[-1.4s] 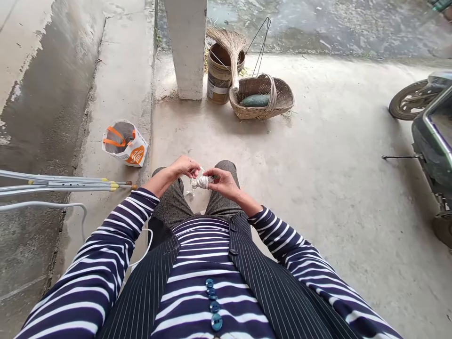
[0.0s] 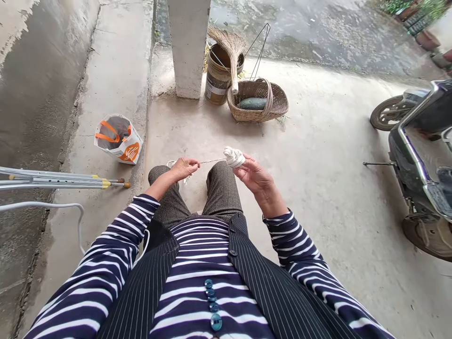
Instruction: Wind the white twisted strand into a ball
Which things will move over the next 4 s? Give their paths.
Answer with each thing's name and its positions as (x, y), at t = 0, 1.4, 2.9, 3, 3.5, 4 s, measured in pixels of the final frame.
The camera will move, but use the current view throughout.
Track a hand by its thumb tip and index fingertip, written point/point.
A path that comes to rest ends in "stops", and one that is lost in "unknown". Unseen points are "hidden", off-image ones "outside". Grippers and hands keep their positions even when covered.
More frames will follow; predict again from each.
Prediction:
white twisted strand ball: (234, 157) (240, 128) (212, 178) (211, 180) (215, 161) (212, 159)
left hand: (198, 169)/(199, 169) (228, 158)/(229, 169) (196, 141)/(195, 145) (197, 146)/(196, 150) (212, 168)/(214, 166) (219, 158)/(215, 162)
right hand: (236, 162)/(233, 154) (241, 135)/(243, 129) (216, 185)/(209, 167) (215, 186)/(209, 173) (216, 168)/(216, 157) (213, 166)/(215, 156)

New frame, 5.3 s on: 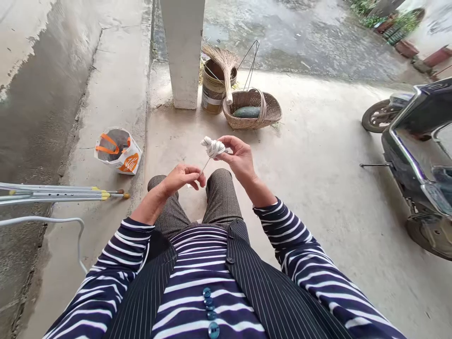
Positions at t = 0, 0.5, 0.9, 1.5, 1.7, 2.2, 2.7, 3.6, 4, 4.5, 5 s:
white twisted strand ball: (214, 148) (221, 141) (204, 145) (225, 124) (221, 129) (202, 163) (200, 187) (218, 158) (275, 103) outside (350, 66)
left hand: (203, 178)/(202, 183) (201, 176)/(199, 179) (211, 157)/(212, 158) (206, 177)/(207, 178) (207, 182)/(207, 187) (187, 158)/(190, 163) (197, 175)/(189, 178) (213, 166)/(211, 172) (205, 159)/(203, 166) (190, 163)/(188, 170) (179, 139)/(179, 150)
right hand: (213, 152)/(218, 143) (222, 149)/(225, 137) (205, 152)/(211, 141) (226, 132)/(231, 122) (221, 136)/(226, 127) (205, 167)/(201, 163) (204, 193)/(195, 180) (221, 163)/(218, 151) (279, 114)/(285, 94) (432, 56)/(408, 27) (337, 85)/(350, 47)

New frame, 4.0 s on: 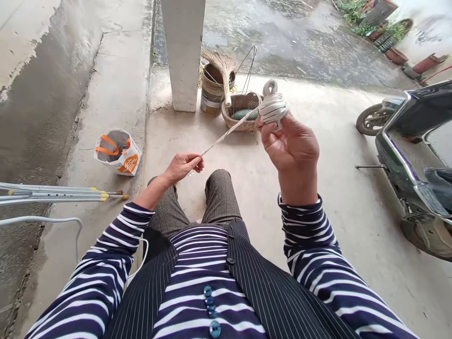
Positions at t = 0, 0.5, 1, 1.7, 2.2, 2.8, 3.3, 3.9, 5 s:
white twisted strand ball: (272, 105) (424, 42) (337, 72) (216, 134) (226, 145) (229, 140) (230, 138) (221, 153) (203, 180)
left hand: (206, 159)/(203, 166) (191, 164)/(188, 170) (181, 139)/(181, 150) (222, 151)/(220, 157) (201, 155)/(201, 156) (212, 182)/(214, 180) (202, 173)/(203, 179) (214, 194)/(213, 199) (196, 155)/(199, 157)
right hand: (275, 115)/(281, 97) (408, 65)/(388, 39) (327, 89)/(338, 56) (219, 139)/(220, 127) (228, 151)/(227, 136) (232, 146)/(234, 135) (231, 145)/(233, 132) (224, 158)/(221, 145) (207, 183)/(199, 181)

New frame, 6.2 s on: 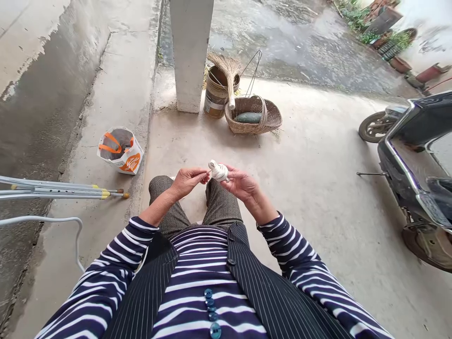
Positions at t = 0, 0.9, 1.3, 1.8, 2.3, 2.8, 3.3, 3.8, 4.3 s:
white twisted strand ball: (219, 171) (207, 184) (211, 185) (219, 188) (236, 174) (303, 112) (363, 96) (295, 120) (230, 142)
left hand: (211, 175)/(210, 179) (205, 175)/(204, 180) (211, 175)/(209, 179) (215, 185)/(216, 186) (208, 184)/(205, 188) (194, 176)/(192, 179) (206, 113)/(208, 111) (191, 157)/(190, 153) (227, 148)/(224, 158)
right hand: (223, 175)/(218, 165) (211, 191)/(208, 174) (217, 193)/(209, 178) (225, 195)/(217, 181) (240, 181)/(234, 165) (302, 130)/(303, 105) (347, 114)/(351, 89) (290, 133)/(288, 108) (233, 150)/(226, 126)

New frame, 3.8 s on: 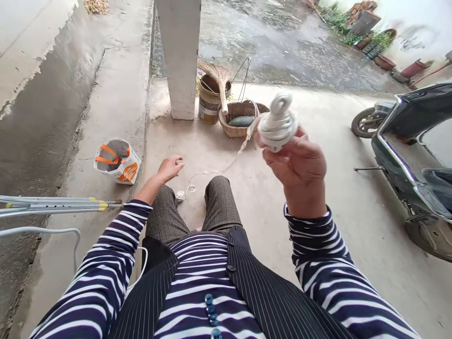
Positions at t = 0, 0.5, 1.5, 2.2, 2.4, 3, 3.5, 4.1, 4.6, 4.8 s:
white twisted strand ball: (278, 125) (221, 149) (219, 150) (228, 152) (246, 128) (252, 126) (229, 159) (219, 178) (220, 185) (220, 183)
left hand: (187, 164)/(185, 161) (218, 154)/(217, 164) (210, 158)/(212, 149) (207, 171)/(210, 175) (204, 185)/(205, 191) (188, 183)/(191, 179) (221, 157)/(221, 157) (217, 169)/(216, 175) (208, 176)/(207, 182) (208, 179)/(207, 184)
right hand: (273, 139)/(271, 114) (223, 157)/(215, 133) (222, 158)/(217, 140) (234, 158)/(227, 141) (248, 140)/(244, 122) (252, 139)/(247, 117) (235, 166)/(224, 149) (226, 186)/(214, 171) (228, 192)/(215, 175) (229, 191)/(215, 173)

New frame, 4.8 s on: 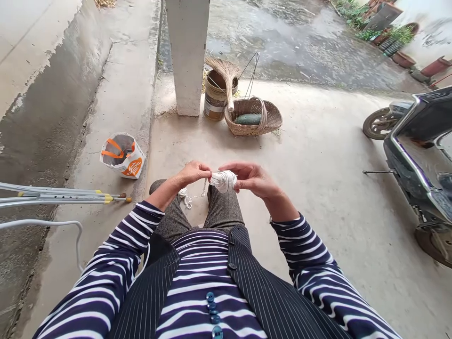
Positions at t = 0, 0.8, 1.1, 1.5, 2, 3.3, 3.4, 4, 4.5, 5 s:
white twisted strand ball: (224, 181) (239, 172) (233, 172) (235, 173) (229, 169) (229, 165) (227, 162) (209, 179) (204, 194) (210, 181)
left hand: (212, 176)/(210, 181) (222, 171)/(218, 181) (216, 177)/(216, 182) (213, 179)/(214, 179) (208, 177)/(210, 178) (212, 196)/(211, 195) (216, 199)/(213, 200) (208, 181)/(209, 185) (202, 175)/(194, 182) (212, 185)/(211, 184)
right hand: (233, 188)/(219, 170) (245, 179)/(234, 164) (238, 181)/(228, 167) (238, 181)/(230, 165) (236, 177)/(227, 162) (231, 172)/(226, 159) (226, 168)/(225, 157) (214, 178)/(205, 176) (208, 196)/(201, 192) (214, 186)/(213, 177)

